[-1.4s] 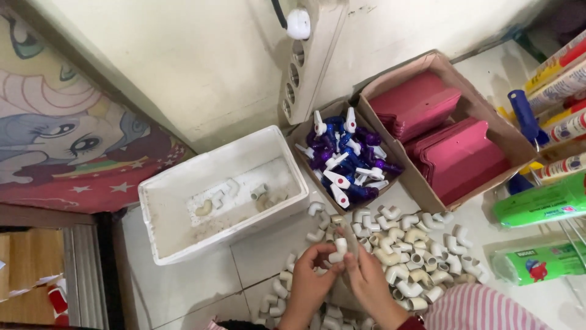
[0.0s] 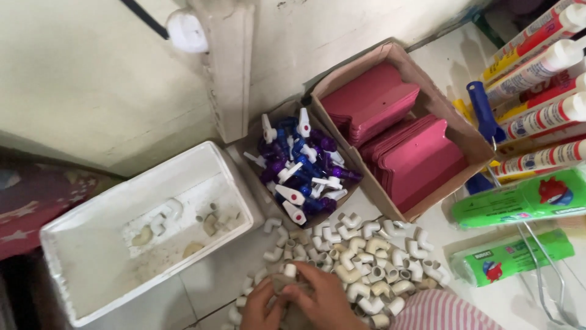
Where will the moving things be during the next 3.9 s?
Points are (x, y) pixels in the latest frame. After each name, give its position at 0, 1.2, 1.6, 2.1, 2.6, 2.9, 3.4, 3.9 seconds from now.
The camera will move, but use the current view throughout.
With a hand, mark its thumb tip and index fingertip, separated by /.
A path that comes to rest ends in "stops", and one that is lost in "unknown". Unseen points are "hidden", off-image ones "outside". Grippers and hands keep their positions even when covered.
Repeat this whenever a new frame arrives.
white PVC elbow fitting: (287, 272) (315, 320) outside (299, 316) (239, 305) (155, 217) hidden hidden
grey piece of sandpaper: (292, 307) outside outside outside outside outside outside outside
left hand: (289, 288)/(295, 277) outside outside (295, 325)/outside (224, 316)/(254, 307) (213, 294)/(223, 273) outside/(312, 298) (308, 321)/outside
right hand: (286, 287)/(292, 265) outside/(314, 312) (333, 317)/(327, 328) (313, 307)/outside (355, 304)/(356, 280) (369, 304)/(385, 295) (318, 299)/(310, 287) (307, 308)/(293, 286)

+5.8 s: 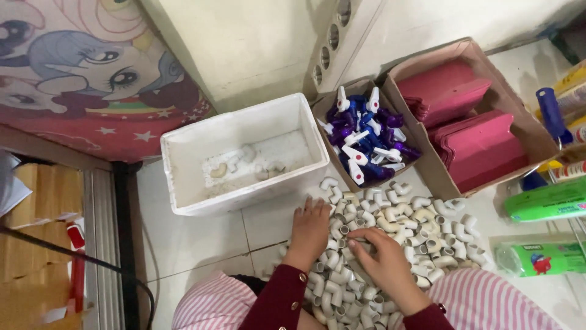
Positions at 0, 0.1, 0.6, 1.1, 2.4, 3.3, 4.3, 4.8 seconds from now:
white PVC elbow fitting: hidden hidden (328, 213) (335, 210) (349, 254) (357, 246) (363, 234) (351, 215)
grey piece of sandpaper: (359, 259) (360, 256) (374, 250) (372, 250) (368, 269) (376, 273) (369, 260) (366, 252)
left hand: (320, 225)/(330, 207) (324, 223)/(328, 213) (329, 221)/(326, 210) (333, 219)/(335, 203) (351, 265)/(369, 249) (346, 251)/(376, 226) (358, 226)/(372, 219) (352, 218)/(351, 214)
right hand: (350, 242)/(346, 236) (351, 244)/(347, 237) (369, 243)/(372, 212) (373, 231)/(369, 214) (351, 261)/(339, 242) (367, 248)/(358, 256) (360, 246)/(353, 235) (369, 236)/(361, 237)

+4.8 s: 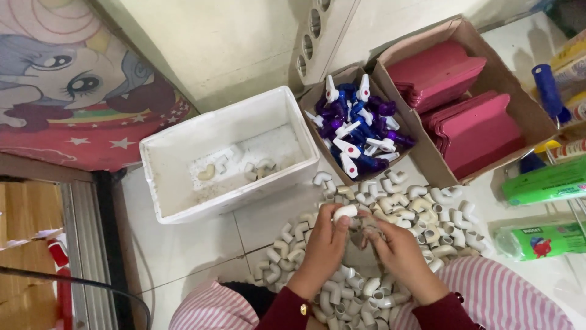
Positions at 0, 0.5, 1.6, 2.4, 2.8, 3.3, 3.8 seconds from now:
white PVC elbow fitting: (345, 213) (364, 232) (292, 192) hidden hidden hidden hidden
white PVC elbow fitting: hidden hidden hidden hidden (300, 233) (336, 248) (348, 244)
grey piece of sandpaper: (363, 248) (373, 255) (357, 247) (362, 252) (369, 257) (341, 264) (368, 246)
left hand: (346, 216)/(345, 211) (368, 242)/(366, 224) (295, 200)/(288, 182) (282, 258)/(269, 252) (313, 238)/(300, 243) (347, 263)/(349, 231) (352, 260)/(358, 227)
right hand: (365, 232)/(357, 233) (379, 215)/(371, 236) (361, 223)/(347, 228) (359, 232)/(350, 239) (361, 240)/(368, 258) (343, 256)/(340, 225) (367, 220)/(363, 240)

